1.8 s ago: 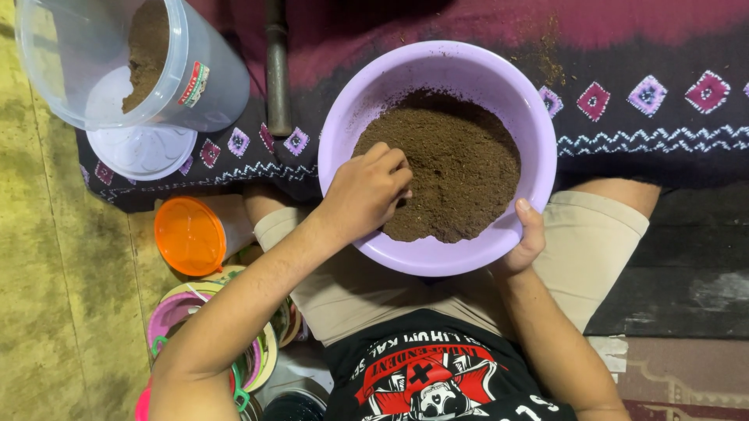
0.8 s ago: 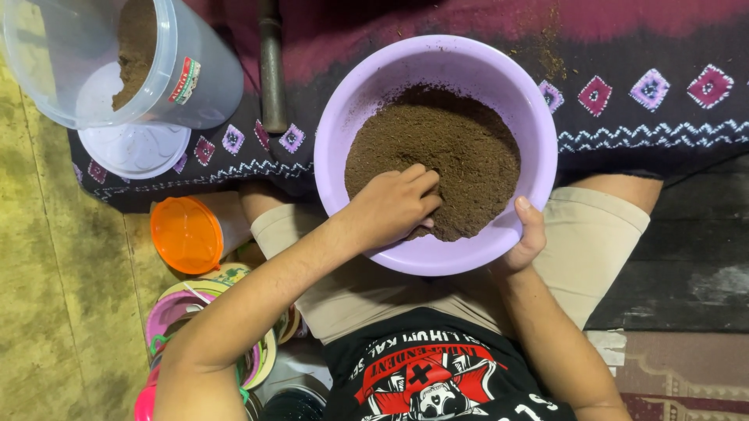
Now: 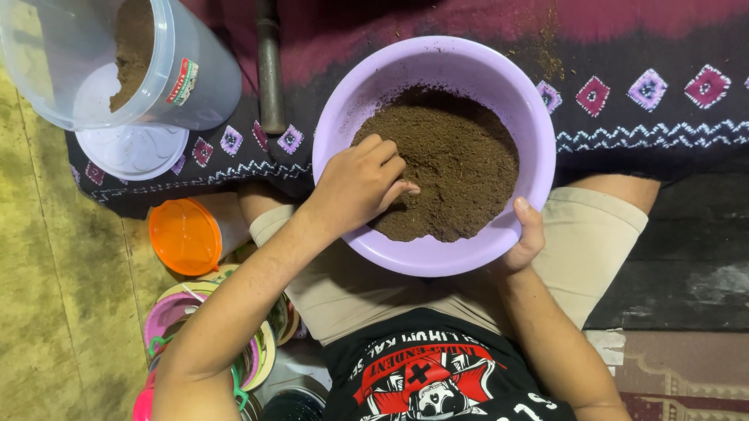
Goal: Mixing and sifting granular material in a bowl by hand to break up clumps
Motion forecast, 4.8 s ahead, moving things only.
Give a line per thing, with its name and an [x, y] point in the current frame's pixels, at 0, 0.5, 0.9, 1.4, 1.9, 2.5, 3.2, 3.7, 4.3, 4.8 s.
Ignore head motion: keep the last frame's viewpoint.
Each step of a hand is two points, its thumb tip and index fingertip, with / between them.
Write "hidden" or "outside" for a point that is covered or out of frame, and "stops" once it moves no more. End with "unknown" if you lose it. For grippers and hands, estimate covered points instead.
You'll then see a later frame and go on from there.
purple plastic bowl of brown powder: [434, 156] [436, 154] [434, 156] [433, 157] [434, 157] [432, 157] [433, 162] [445, 183] [450, 189] [464, 172]
left hand: [408, 185]/[392, 172] [397, 172]/[400, 164] [400, 167]/[398, 167] [403, 171]/[396, 173] [393, 147]/[416, 131] [414, 127]/[422, 122] [345, 191]/[366, 188] [348, 252]/[339, 203] [359, 266]/[354, 219] [367, 256]/[364, 228]
right hand: [511, 199]/[521, 166] [517, 196]/[530, 164] [515, 193]/[532, 161] [510, 199]/[516, 161] [510, 201]/[515, 159] [507, 194]/[504, 157] [508, 194]/[524, 157] [552, 245]/[560, 203] [525, 252]/[530, 251] [536, 252]/[535, 253]

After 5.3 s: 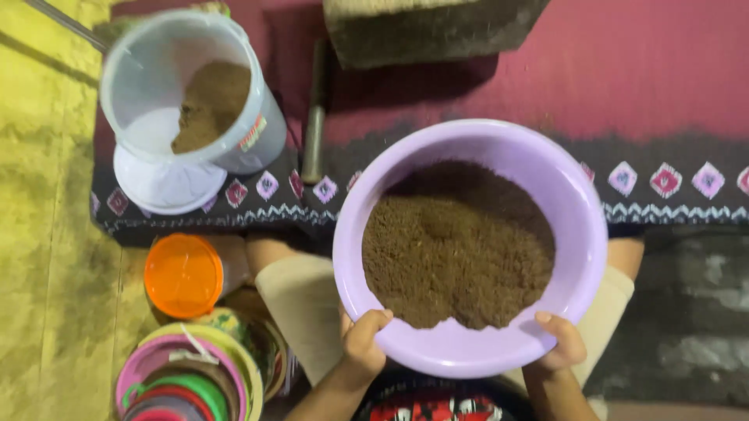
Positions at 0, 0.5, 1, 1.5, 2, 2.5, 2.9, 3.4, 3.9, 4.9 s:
purple plastic bowl of brown powder: [470, 248] [462, 265] [458, 254] [427, 235] [446, 234] [431, 233] [432, 236] [422, 225] [422, 221] [420, 229]
left hand: [381, 320]/[376, 286] [377, 317]/[373, 277] [378, 322]/[383, 282] [389, 304]/[372, 279] [386, 309]/[376, 273] [373, 307]/[352, 254] [370, 304]/[357, 257] [369, 294]/[361, 265] [369, 290]/[363, 264] [363, 302]/[359, 282]
right hand: [528, 324]/[533, 324] [524, 329]/[524, 328] [525, 325]/[528, 320] [510, 257]/[560, 212] [452, 264]/[446, 251] [451, 261]/[438, 243] [440, 260]/[434, 248] [446, 238]/[432, 227] [437, 201]/[425, 198] [431, 235]/[404, 220]

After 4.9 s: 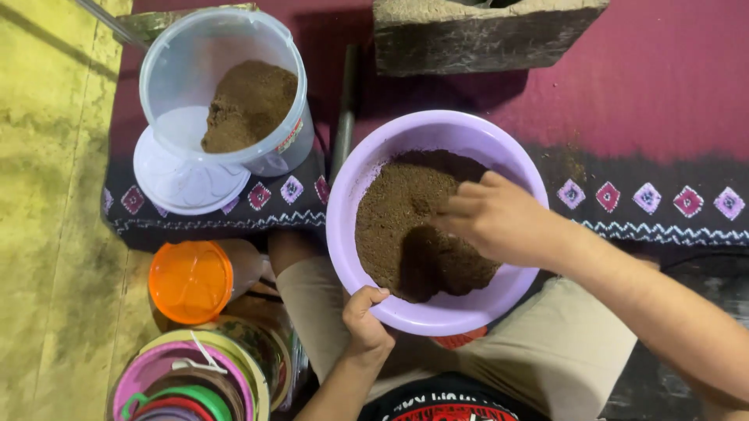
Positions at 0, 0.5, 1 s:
purple plastic bowl of brown powder: [437, 223] [457, 241] [469, 241]
left hand: [377, 296]/[372, 276] [386, 316]/[378, 291] [404, 315]/[381, 287]
right hand: [459, 231]/[431, 215] [473, 268]/[453, 257] [490, 250]/[476, 237]

